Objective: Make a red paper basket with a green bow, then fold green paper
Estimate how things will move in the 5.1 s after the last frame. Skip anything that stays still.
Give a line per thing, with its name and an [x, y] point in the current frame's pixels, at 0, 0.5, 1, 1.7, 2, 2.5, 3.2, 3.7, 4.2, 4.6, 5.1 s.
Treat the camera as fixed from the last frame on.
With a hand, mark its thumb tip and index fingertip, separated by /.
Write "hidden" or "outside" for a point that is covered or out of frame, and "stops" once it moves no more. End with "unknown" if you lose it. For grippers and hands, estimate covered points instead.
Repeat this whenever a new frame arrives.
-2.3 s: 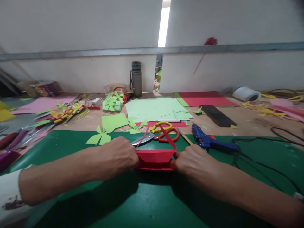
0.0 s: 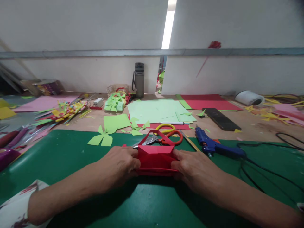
red paper basket with handle: [156, 160] [156, 161] [155, 156] [158, 159] [156, 159] [160, 157] [161, 157] [159, 154] stops
left hand: [139, 170]/[132, 176] [136, 175]/[132, 175] [140, 170]/[138, 172] [145, 170]/[137, 171] [145, 168]/[138, 170] [145, 161]/[138, 171] [144, 164]/[140, 171] [146, 169]/[149, 154] [147, 123]/[145, 131] [159, 134]/[153, 137] [156, 133]/[159, 121]
right hand: [177, 170]/[177, 175] [176, 175]/[176, 175] [179, 150]/[178, 157] [171, 148]/[167, 151] [171, 153]/[168, 155] [184, 142]/[180, 140] [180, 158]/[183, 162] [175, 168]/[174, 174] [175, 166]/[177, 174] [174, 163]/[176, 170] [173, 160]/[175, 167]

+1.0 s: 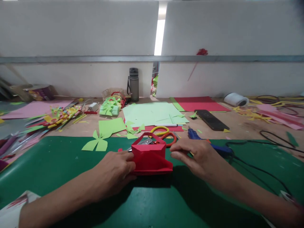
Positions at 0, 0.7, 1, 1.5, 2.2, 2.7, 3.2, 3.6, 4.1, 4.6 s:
red paper basket with handle: [150, 158] [152, 162] [151, 162] [154, 159] [155, 159] [153, 156] [152, 155] [152, 156] [152, 155] [152, 153]
left hand: [135, 173]/[133, 176] [140, 173]/[132, 174] [140, 171]/[133, 174] [140, 164]/[133, 174] [139, 167]/[135, 174] [140, 172]/[143, 157] [141, 127]/[140, 134] [152, 137]/[148, 140] [150, 135]/[152, 124] [144, 147]/[157, 140]
right hand: [171, 151]/[170, 158] [163, 150]/[160, 153] [164, 154]/[162, 156] [175, 143]/[172, 141] [173, 159]/[176, 163] [168, 169]/[168, 175] [168, 167]/[171, 175] [168, 164]/[169, 171] [166, 161]/[168, 168] [166, 160]/[168, 167]

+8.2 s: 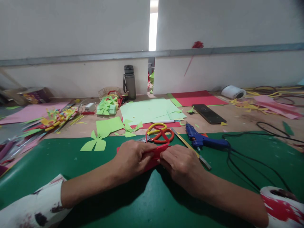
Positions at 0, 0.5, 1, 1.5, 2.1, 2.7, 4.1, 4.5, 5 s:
red paper basket with handle: [155, 156] [158, 156] [158, 154] [159, 155] [159, 155] [159, 156] [157, 152] [159, 152] [160, 152]
left hand: [152, 155]/[161, 152] [150, 162]/[157, 150] [148, 164]/[162, 150] [150, 164]/[159, 155] [151, 162]/[160, 153] [150, 162]/[158, 153] [148, 154]/[152, 145] [150, 157]/[158, 148] [151, 155]/[157, 148]
right hand: [162, 156]/[165, 165] [167, 157]/[163, 161] [168, 156]/[166, 157] [170, 156]/[168, 156] [172, 153]/[167, 150] [167, 161]/[165, 152] [165, 156]/[160, 147] [167, 152]/[159, 148] [172, 142]/[169, 142]

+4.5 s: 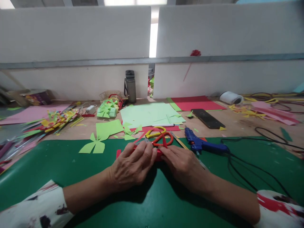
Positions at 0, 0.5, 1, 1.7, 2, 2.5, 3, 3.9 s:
left hand: [148, 160]/[156, 151] [150, 158]/[156, 150] [151, 159]/[157, 151] [151, 160]/[157, 152] [151, 159]/[157, 151] [151, 160]/[152, 157] stops
right hand: [166, 155]/[158, 152] [171, 145]/[168, 146] [164, 148]/[160, 149] [166, 152]/[164, 154] [167, 152]/[165, 154] [168, 152]/[160, 152] [169, 151]/[161, 152] [157, 162]/[156, 152]

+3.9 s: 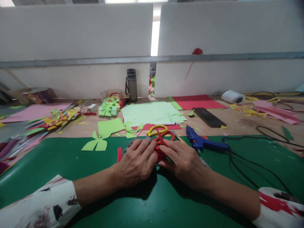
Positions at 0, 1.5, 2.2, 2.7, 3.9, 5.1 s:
red paper basket with handle: [160, 154] [146, 152] [147, 153] [147, 153] [146, 170] [144, 163]
left hand: [156, 159]/[156, 155] [132, 154]/[137, 149] [139, 157]/[145, 151] [139, 153]/[145, 153] [154, 161]/[161, 161] [150, 185]/[161, 158]
right hand: [160, 159]/[159, 149] [161, 154]/[157, 147] [160, 156]/[152, 148] [159, 155]/[151, 151] [165, 160]/[159, 158] [175, 159]/[170, 143]

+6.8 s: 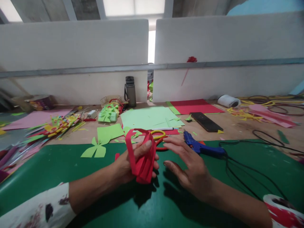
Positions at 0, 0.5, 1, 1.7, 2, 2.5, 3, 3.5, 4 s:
red paper basket with handle: [143, 160] [148, 154] [151, 160] [149, 165] [155, 156] [152, 161] stops
left hand: [151, 140]/[158, 153] [155, 134]/[154, 141] [162, 148]/[164, 147] [159, 149]/[163, 153] [151, 154]/[153, 140] [151, 179]/[155, 145] [147, 173]/[153, 151] [145, 167]/[151, 161] [145, 167]/[151, 161]
right hand: [167, 162]/[162, 147] [156, 175]/[155, 161] [157, 169]/[154, 168] [156, 168]/[155, 169] [163, 158]/[163, 163] [164, 161]/[161, 167] [161, 163]/[159, 168] [160, 163]/[157, 168] [162, 162]/[157, 168]

